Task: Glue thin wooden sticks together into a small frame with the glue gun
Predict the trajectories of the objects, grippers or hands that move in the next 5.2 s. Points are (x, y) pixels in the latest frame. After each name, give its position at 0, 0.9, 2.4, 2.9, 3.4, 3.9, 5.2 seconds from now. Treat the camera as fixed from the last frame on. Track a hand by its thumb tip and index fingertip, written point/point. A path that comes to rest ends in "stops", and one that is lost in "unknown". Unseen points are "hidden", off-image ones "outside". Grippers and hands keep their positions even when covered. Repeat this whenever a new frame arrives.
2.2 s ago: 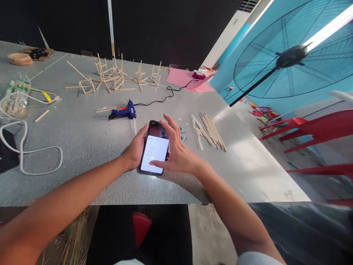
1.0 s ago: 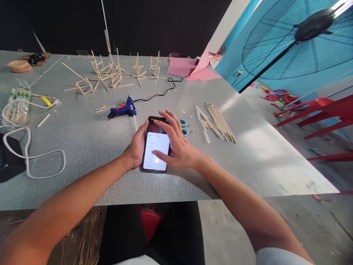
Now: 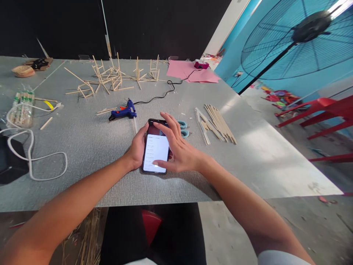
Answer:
right hand: (152, 166)/(154, 124) (153, 167)/(153, 126) (157, 152)/(153, 124) (161, 149)/(154, 125) (158, 150)/(154, 125) (158, 151)/(154, 125) (158, 147)/(155, 124)

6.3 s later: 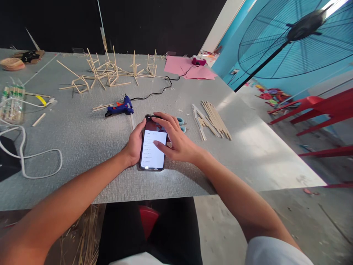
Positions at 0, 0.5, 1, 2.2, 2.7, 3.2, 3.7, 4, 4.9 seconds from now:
right hand: (155, 143)/(151, 120) (155, 143)/(151, 120) (155, 143)/(151, 120) (163, 134)/(151, 120) (167, 130)/(152, 120) (168, 133)/(152, 120) (168, 133)/(152, 120) (169, 132)/(152, 121) (156, 145)/(149, 124)

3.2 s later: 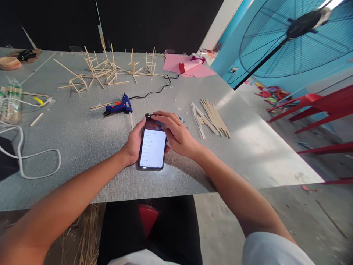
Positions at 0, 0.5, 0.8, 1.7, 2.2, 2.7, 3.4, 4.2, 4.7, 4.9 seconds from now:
right hand: (167, 132)/(151, 119) (167, 131)/(151, 119) (167, 131)/(151, 120) (155, 144)/(148, 123) (156, 144)/(148, 123) (157, 143)/(148, 123) (168, 127)/(153, 121) (160, 132)/(151, 120) (160, 133)/(151, 120) (163, 129)/(151, 120)

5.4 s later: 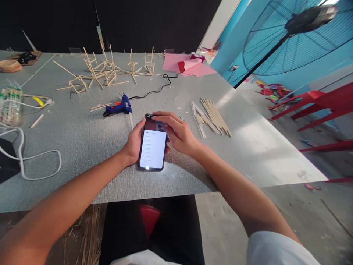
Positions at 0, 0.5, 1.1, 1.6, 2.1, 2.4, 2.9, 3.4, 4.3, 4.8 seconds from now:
right hand: (165, 127)/(152, 120) (165, 127)/(152, 120) (165, 126)/(152, 120) (169, 126)/(154, 118) (158, 146)/(149, 120) (156, 153)/(148, 120) (164, 144)/(152, 116) stops

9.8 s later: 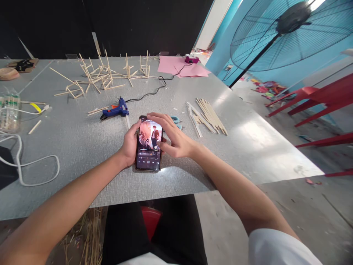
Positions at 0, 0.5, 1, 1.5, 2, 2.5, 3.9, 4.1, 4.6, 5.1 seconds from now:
left hand: (142, 119)/(160, 128) (142, 119)/(160, 128) (142, 119)/(160, 129) (142, 119)/(160, 127) (142, 119)/(160, 128) (142, 120)/(159, 128) (142, 120)/(160, 128) (143, 120)/(160, 127) (148, 128)/(159, 131) (149, 138)/(159, 136)

